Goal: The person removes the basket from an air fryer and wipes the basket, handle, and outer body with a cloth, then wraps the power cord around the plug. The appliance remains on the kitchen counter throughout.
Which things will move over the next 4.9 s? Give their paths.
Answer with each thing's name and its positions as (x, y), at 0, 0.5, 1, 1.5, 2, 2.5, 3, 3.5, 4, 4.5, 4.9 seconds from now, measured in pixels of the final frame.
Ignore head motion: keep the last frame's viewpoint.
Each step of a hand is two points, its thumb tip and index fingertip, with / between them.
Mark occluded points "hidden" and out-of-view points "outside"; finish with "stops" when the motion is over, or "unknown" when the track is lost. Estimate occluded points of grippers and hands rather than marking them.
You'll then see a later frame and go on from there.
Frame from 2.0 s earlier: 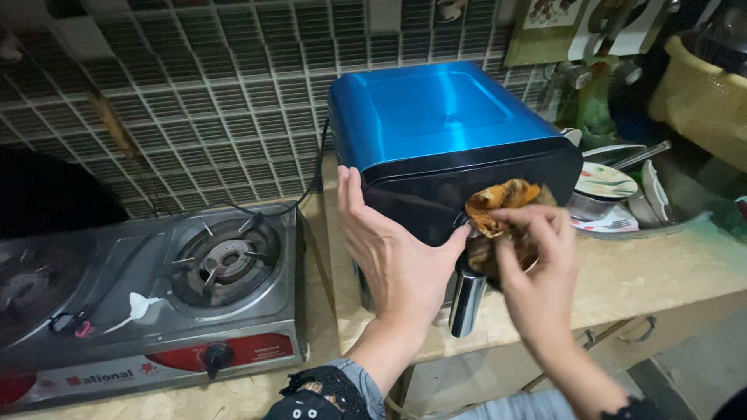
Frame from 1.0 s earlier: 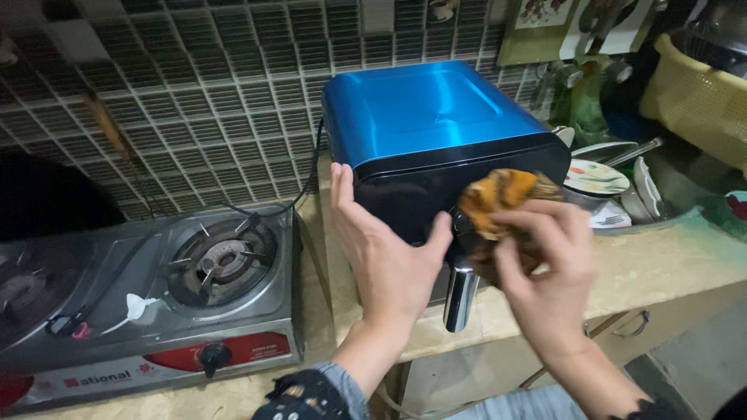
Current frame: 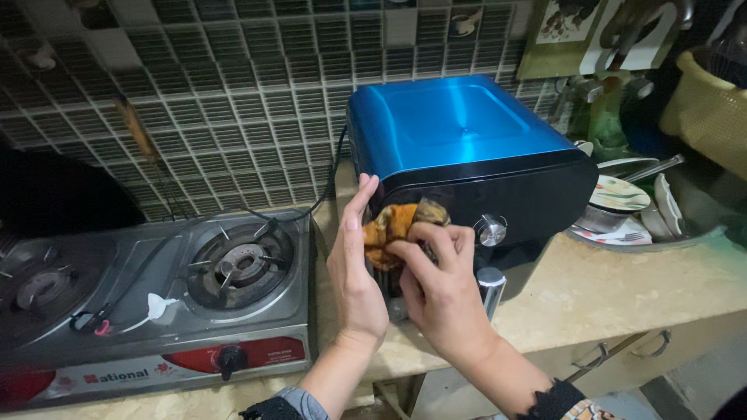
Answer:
orange and brown patterned cloth: (399, 229) (401, 272) (447, 272) (515, 274) (530, 307) (526, 189) (572, 242) (620, 191) (544, 277) (547, 284) (589, 144)
left hand: (344, 220)/(371, 181) (356, 219)/(374, 181) (364, 218)/(376, 181) (368, 220)/(375, 182) (370, 222)/(375, 181) (375, 227)/(376, 183) (371, 221)/(377, 182) (371, 221)/(375, 180) (373, 225)/(376, 183) stops
right hand: (409, 274)/(391, 244) (406, 331)/(381, 299) (468, 288)/(453, 269) (522, 294)/(514, 268) (536, 311)/(540, 301) (528, 226)/(525, 210) (574, 245)/(587, 229) (625, 209)/(641, 175) (528, 281)/(542, 268) (562, 256)/(551, 258) (598, 120)/(566, 121)

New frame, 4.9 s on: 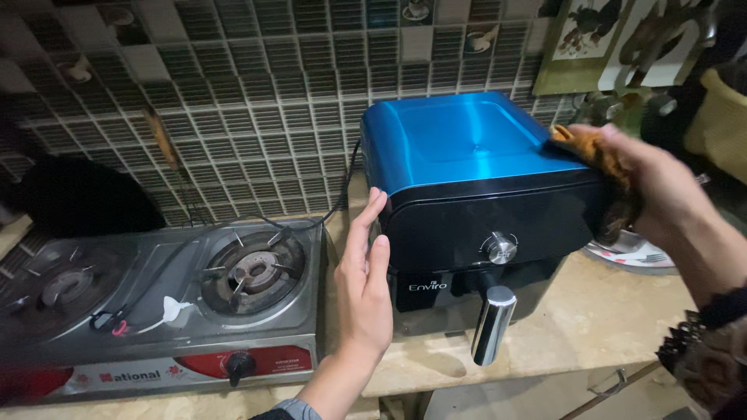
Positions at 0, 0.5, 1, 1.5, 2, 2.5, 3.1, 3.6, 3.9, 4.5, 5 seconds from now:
orange and brown patterned cloth: (601, 163) (552, 313) (561, 120) (554, 280) (559, 327) (547, 304) (332, 268) (400, 166) (410, 131) (358, 132) (368, 222)
left hand: (380, 236)/(382, 194) (380, 234)/(379, 192) (375, 241)/(378, 194) (375, 255)/(382, 198) (373, 252)/(376, 197) (377, 279)/(406, 252) (321, 260)/(327, 241) (399, 189)/(393, 147) (399, 139)/(404, 125) (361, 150)/(370, 134) (365, 240)/(366, 221)
right hand: (610, 139)/(578, 139) (546, 269)/(532, 284) (576, 105)/(552, 106) (534, 213)/(514, 226) (561, 296)/(547, 306) (564, 306)/(578, 282) (383, 254)/(360, 231) (456, 215)/(450, 187) (461, 226)/(448, 185) (468, 230)/(445, 183) (465, 227)/(444, 181)

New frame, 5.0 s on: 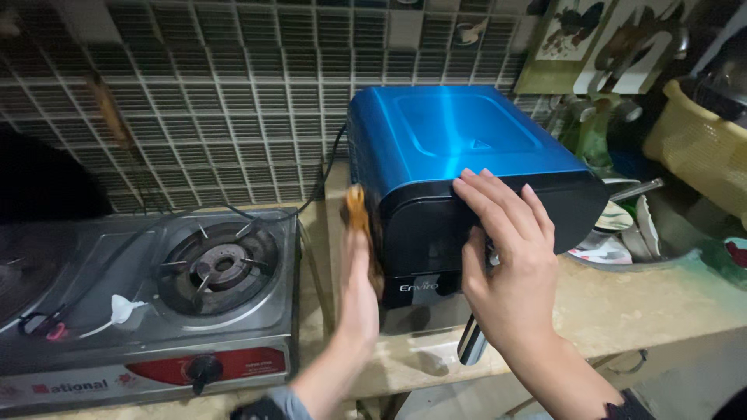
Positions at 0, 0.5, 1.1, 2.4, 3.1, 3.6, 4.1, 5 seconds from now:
orange and brown patterned cloth: (360, 219) (363, 90) (341, 215) (360, 283) (363, 305) (350, 235) (356, 293) (349, 238)
left hand: (358, 239)/(356, 217) (360, 102)/(356, 79) (343, 225)/(354, 224) (361, 282)/(363, 269) (356, 310)/(350, 299) (342, 241)/(361, 248) (350, 292)/(349, 285) (344, 233)/(355, 238)
right hand: (477, 232)/(461, 183) (477, 236)/(456, 188) (479, 232)/(457, 183) (481, 239)/(459, 188) (483, 239)/(460, 185) (480, 231)/(456, 179) (480, 232)/(456, 180) (479, 222)/(454, 169)

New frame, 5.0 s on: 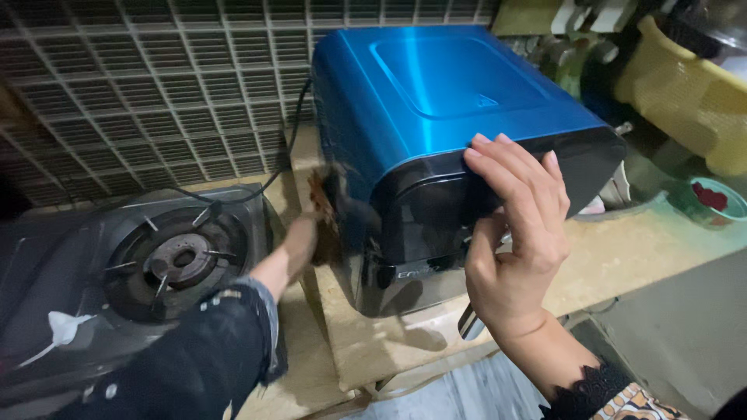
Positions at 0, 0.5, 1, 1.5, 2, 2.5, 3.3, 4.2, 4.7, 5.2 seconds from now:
orange and brown patterned cloth: (323, 216) (345, 295) (353, 272) (354, 226) (352, 291) (355, 274) (405, 194) (434, 196) (412, 210) (373, 220)
left hand: (318, 211)/(331, 215) (346, 288)/(352, 274) (354, 282)/(351, 273) (358, 246)/(350, 222) (352, 303)/(349, 304) (343, 275)/(331, 254) (411, 213)/(414, 172) (441, 211)/(441, 177) (420, 221)/(415, 185) (384, 226)/(370, 205)
right hand: (498, 218)/(472, 157) (501, 234)/(481, 172) (496, 234)/(476, 171) (496, 236)/(478, 176) (494, 235)/(474, 173) (493, 234)/(472, 172) (495, 237)/(478, 172) (502, 225)/(515, 173) stops

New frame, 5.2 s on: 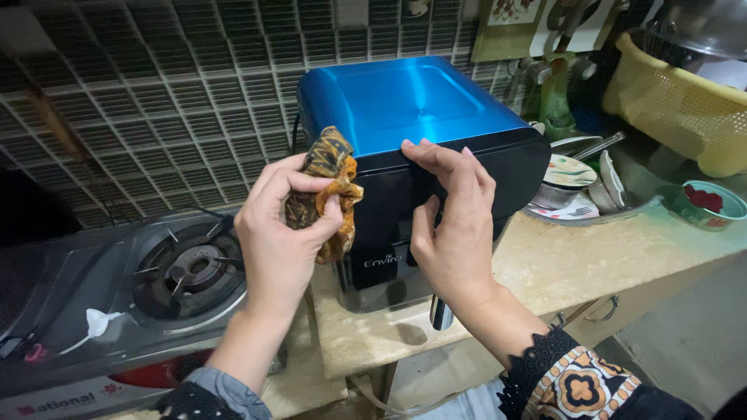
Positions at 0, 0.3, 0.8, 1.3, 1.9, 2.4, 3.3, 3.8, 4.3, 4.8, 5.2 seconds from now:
orange and brown patterned cloth: (324, 196) (321, 221) (329, 251) (323, 231) (314, 211) (326, 188) (326, 249) (322, 237) (338, 172) (363, 164) (327, 184)
left hand: (334, 201)/(321, 184) (334, 228)/(314, 223) (331, 249)/(318, 243) (331, 227)/(314, 217) (327, 208)/(304, 199) (337, 192)/(317, 169) (326, 242)/(312, 234) (326, 231)/(307, 222) (350, 183)/(336, 159) (361, 182)/(355, 152) (340, 187)/(323, 174)

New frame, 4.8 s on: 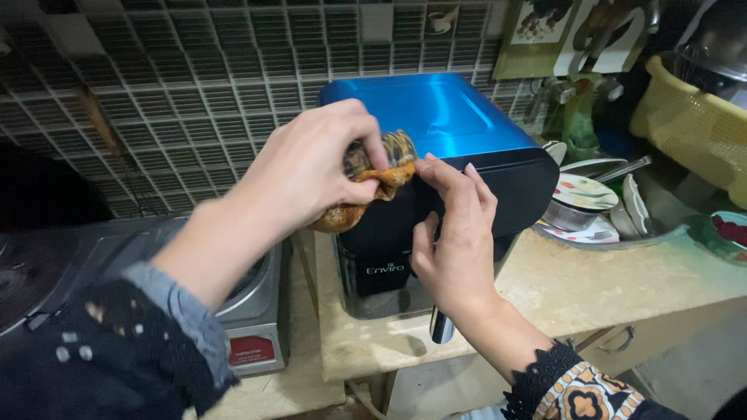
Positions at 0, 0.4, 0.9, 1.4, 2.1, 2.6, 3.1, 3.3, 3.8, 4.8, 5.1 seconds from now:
orange and brown patterned cloth: (376, 175) (340, 192) (330, 239) (338, 253) (345, 198) (331, 299) (300, 168) (324, 172) (320, 260) (292, 342) (216, 331)
left hand: (372, 193)/(369, 163) (352, 196)/(337, 182) (337, 243)/(320, 235) (347, 262)/(326, 253) (343, 181)/(337, 168) (330, 275)/(323, 260) (293, 156)/(281, 139) (324, 156)/(321, 141) (317, 232)/(317, 216) (273, 312)/(273, 305) (206, 308)/(216, 307)
right hand: (434, 220)/(431, 166) (436, 222)/(426, 166) (436, 222)/(424, 164) (437, 226)/(419, 165) (435, 226)/(420, 168) (436, 228)/(423, 173) (436, 224)/(426, 171) (436, 224)/(427, 171) (441, 226)/(429, 164) (369, 263)/(346, 230) (196, 379)/(194, 300)

